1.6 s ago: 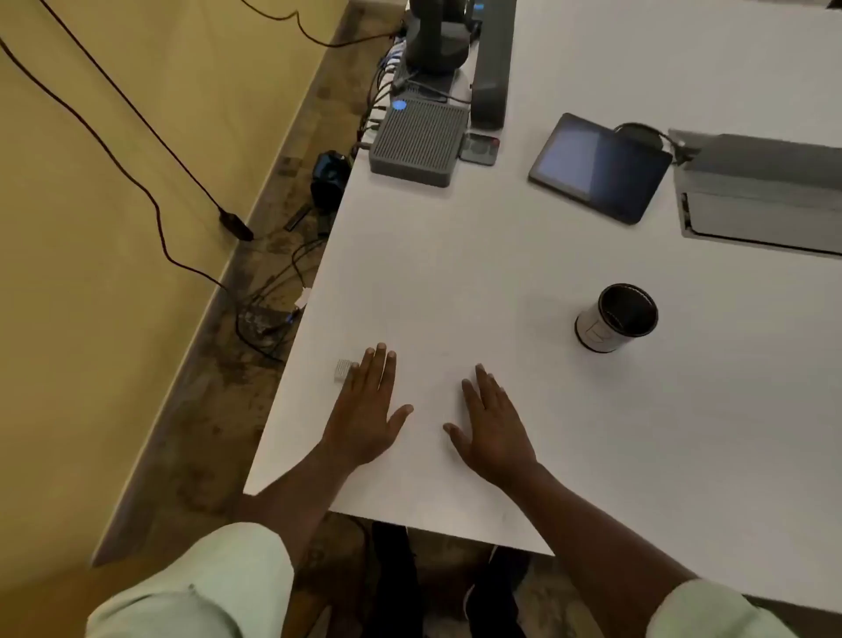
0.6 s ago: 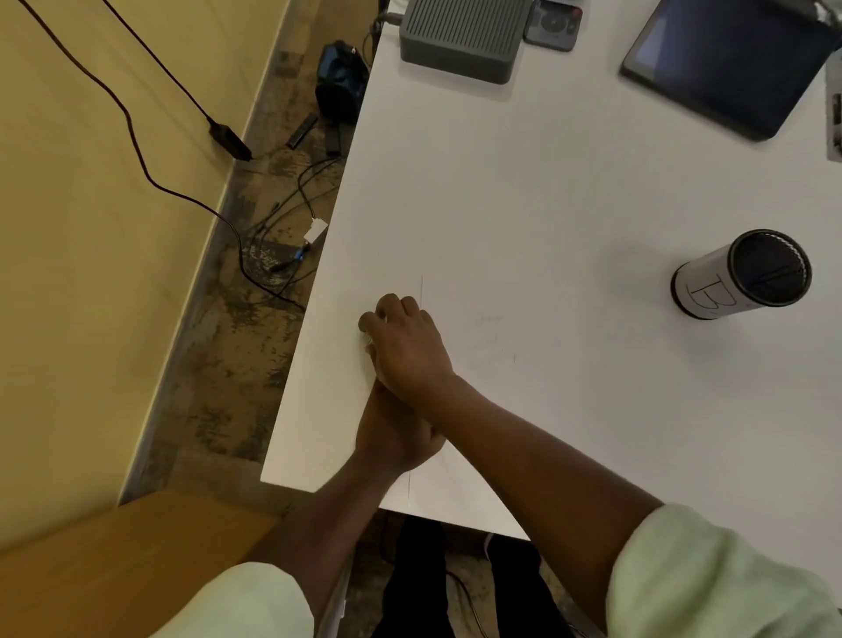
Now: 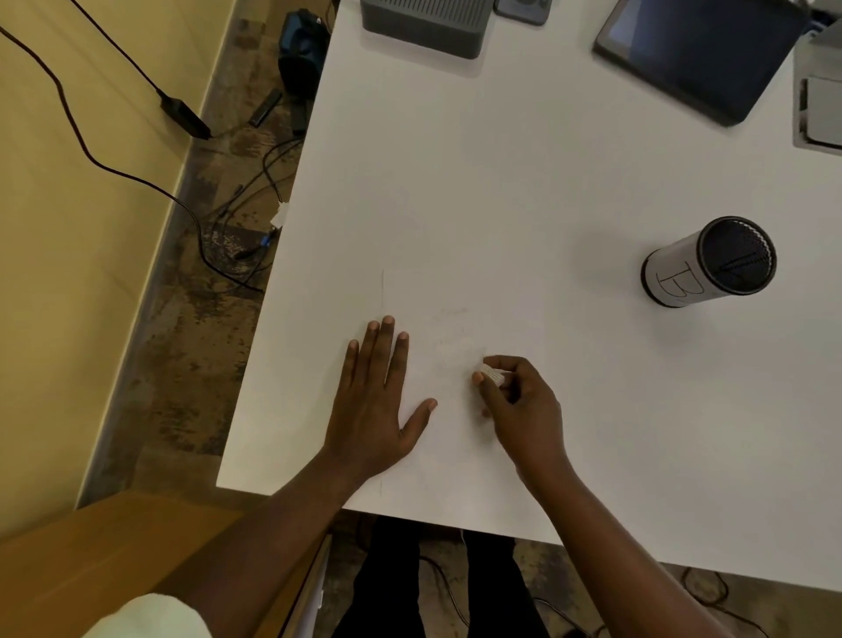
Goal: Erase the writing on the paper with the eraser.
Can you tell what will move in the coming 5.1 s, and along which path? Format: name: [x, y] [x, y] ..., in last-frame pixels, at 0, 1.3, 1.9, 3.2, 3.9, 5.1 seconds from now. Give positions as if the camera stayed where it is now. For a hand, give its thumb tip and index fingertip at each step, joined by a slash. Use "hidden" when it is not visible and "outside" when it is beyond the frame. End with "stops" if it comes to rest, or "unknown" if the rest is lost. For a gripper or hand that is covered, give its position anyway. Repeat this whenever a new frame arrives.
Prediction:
small white eraser: [491, 376] [471, 371] [476, 370] [479, 355] [472, 346] [441, 384]
left hand: [430, 396]/[398, 332] [448, 415]/[396, 335] [456, 419]/[396, 336] stops
right hand: [479, 375]/[487, 365] [450, 379]/[460, 378] [478, 368]/[493, 367] [466, 359]/[478, 358] [452, 356]/[465, 353] [445, 376]/[462, 373]

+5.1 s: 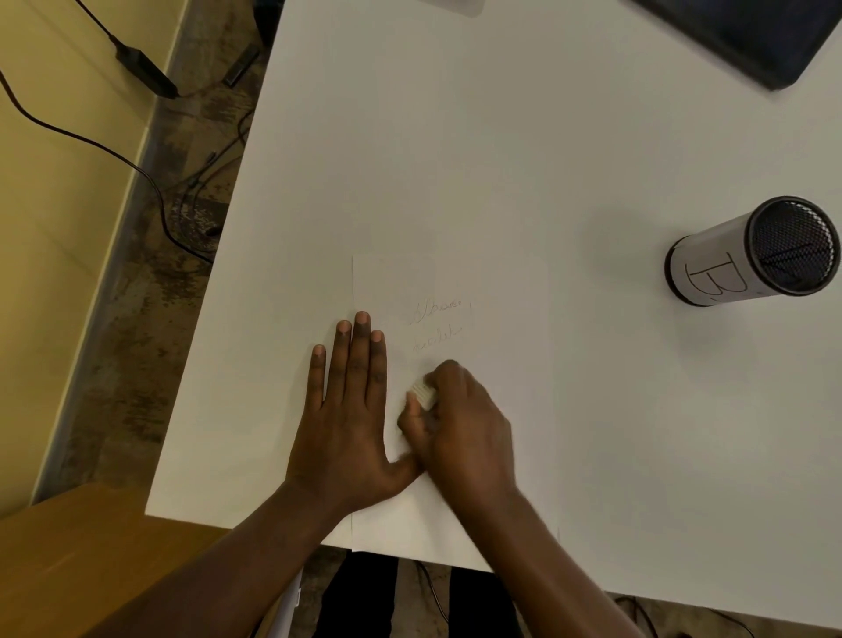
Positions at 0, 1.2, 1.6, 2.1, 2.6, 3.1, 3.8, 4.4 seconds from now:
small white eraser: [424, 395] [452, 351] [477, 344] [448, 365] [423, 382] [456, 380] [479, 338] [488, 344]
left hand: [437, 437]/[373, 334] [441, 437]/[372, 334] [442, 438]/[372, 333] [436, 432]/[372, 335] [437, 434]/[371, 333] [439, 437]/[373, 334] [442, 441]/[373, 335] [461, 439]/[459, 370]
right hand: [429, 384]/[449, 381] [446, 351]/[462, 349] [467, 348]/[483, 348] [435, 367]/[453, 365] [422, 380]/[441, 376] [443, 385]/[461, 381] [474, 350]/[482, 336] [484, 355]/[489, 332]

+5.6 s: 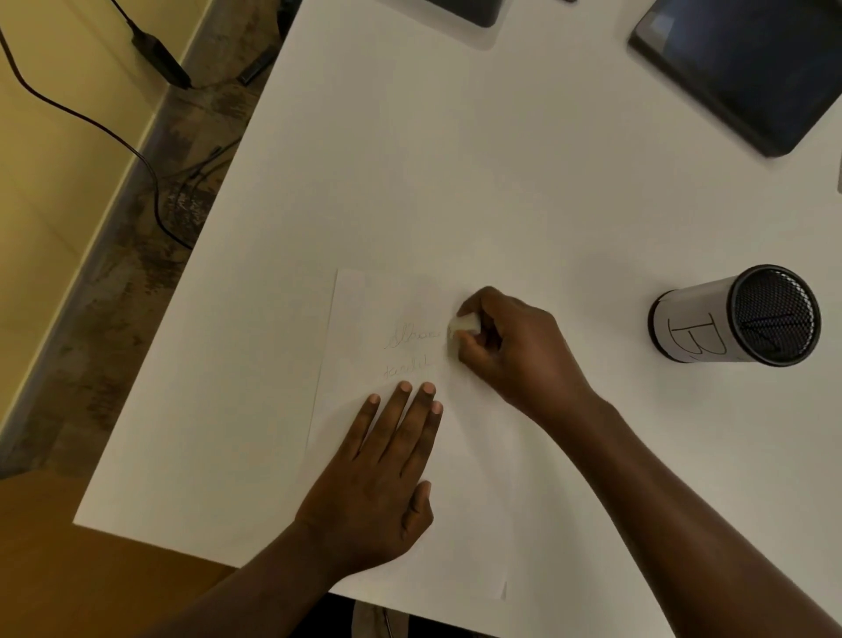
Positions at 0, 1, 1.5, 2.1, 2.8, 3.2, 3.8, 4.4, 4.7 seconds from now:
small white eraser: [464, 328] [460, 342] [452, 373] [413, 371] [425, 367] [456, 365] [422, 363] [366, 392] [387, 390]
left hand: [421, 480]/[427, 404] [420, 478]/[425, 401] [412, 439]/[402, 366] [390, 433]/[338, 321] stops
right hand: [461, 336]/[463, 327] [450, 356]/[455, 342] [450, 381]/[454, 366] [402, 374]/[420, 371] [419, 371]/[439, 370] [441, 370]/[461, 372] [416, 363]/[433, 361] [364, 390]/[386, 384] [371, 394]/[394, 388]

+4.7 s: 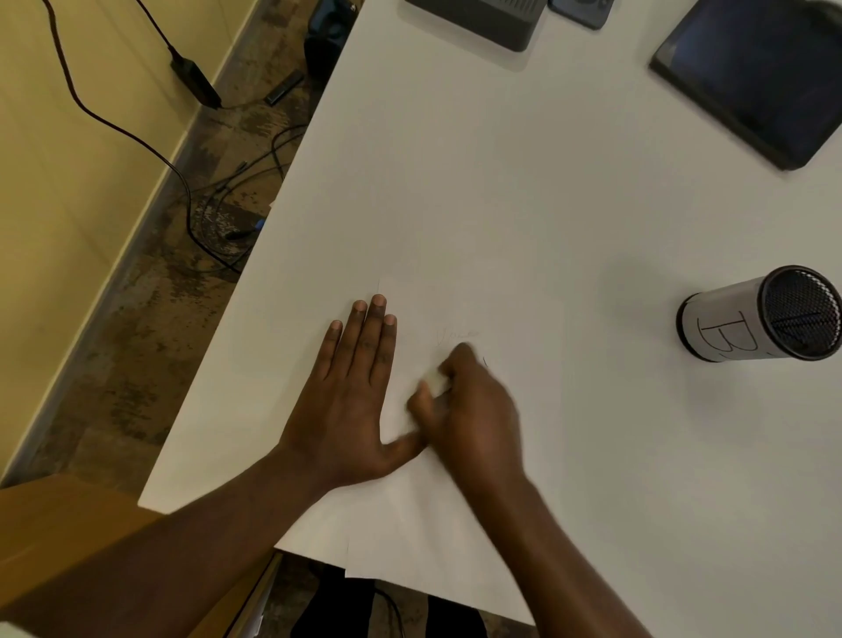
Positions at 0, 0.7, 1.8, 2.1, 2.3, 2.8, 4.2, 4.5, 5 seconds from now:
small white eraser: [435, 381] [492, 365] [417, 361] [447, 323] [454, 322] [455, 342] [412, 353] [449, 346] [489, 334]
left hand: [430, 421]/[384, 317] [434, 423]/[384, 318] [417, 411]/[388, 322] stops
right hand: [420, 385]/[442, 379] [478, 369]/[496, 368] [409, 366]/[422, 355] [426, 340]/[439, 331] [446, 327]/[461, 317] [442, 346]/[461, 344] [403, 352]/[419, 344] [432, 362]/[450, 359] [481, 337]/[502, 337]

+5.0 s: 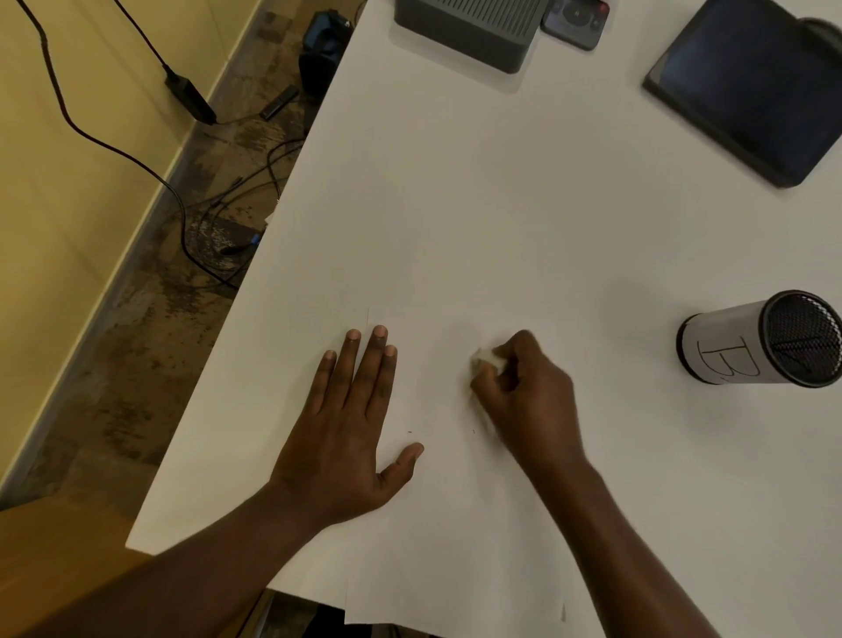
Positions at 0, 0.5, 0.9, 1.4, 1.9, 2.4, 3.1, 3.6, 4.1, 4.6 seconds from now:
small white eraser: [487, 362] [430, 372] [430, 405] [473, 374] [448, 410] [447, 356] [454, 327] [432, 406] [448, 422] [498, 412]
left hand: [414, 436]/[382, 348] [416, 437]/[383, 348] [428, 454]/[385, 348] stops
right hand: [479, 365]/[500, 365] [424, 380]/[438, 370] [436, 401]/[450, 392] [462, 383]/[480, 377] [451, 412]/[467, 402] [445, 358]/[455, 347] [447, 336]/[458, 328] [419, 420]/[435, 407] [450, 421]/[468, 410] [489, 423]/[512, 416]

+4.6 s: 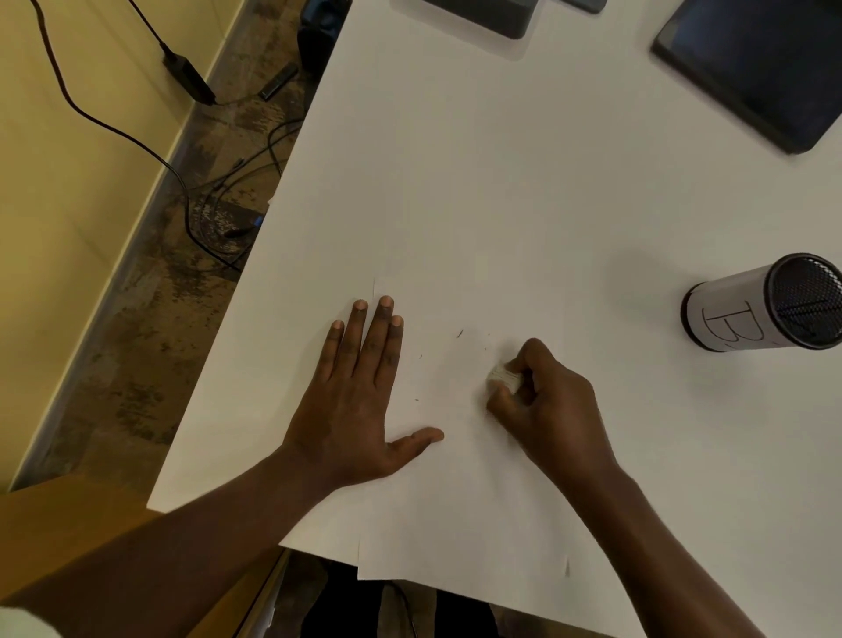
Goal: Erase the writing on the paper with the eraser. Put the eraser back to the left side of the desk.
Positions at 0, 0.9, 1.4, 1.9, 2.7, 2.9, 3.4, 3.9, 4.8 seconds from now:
small white eraser: [504, 378] [438, 342] [423, 359] [456, 374] [505, 382] [486, 377] [489, 358] [492, 373] [310, 333]
left hand: [438, 423]/[389, 318] [439, 423]/[393, 317] [438, 421]/[391, 317] [440, 423]/[393, 318] [441, 423]/[393, 318] [440, 423]/[393, 318] [439, 423]/[393, 319] [440, 426]/[396, 320] [322, 359]/[285, 359]
right hand: [495, 388]/[517, 381] [439, 361]/[432, 342] [420, 367]/[412, 352] [455, 400]/[448, 377] [485, 387]/[491, 384] [470, 375]/[481, 378] [486, 348]/[499, 370] [494, 398]/[490, 372] [483, 497]/[506, 449]

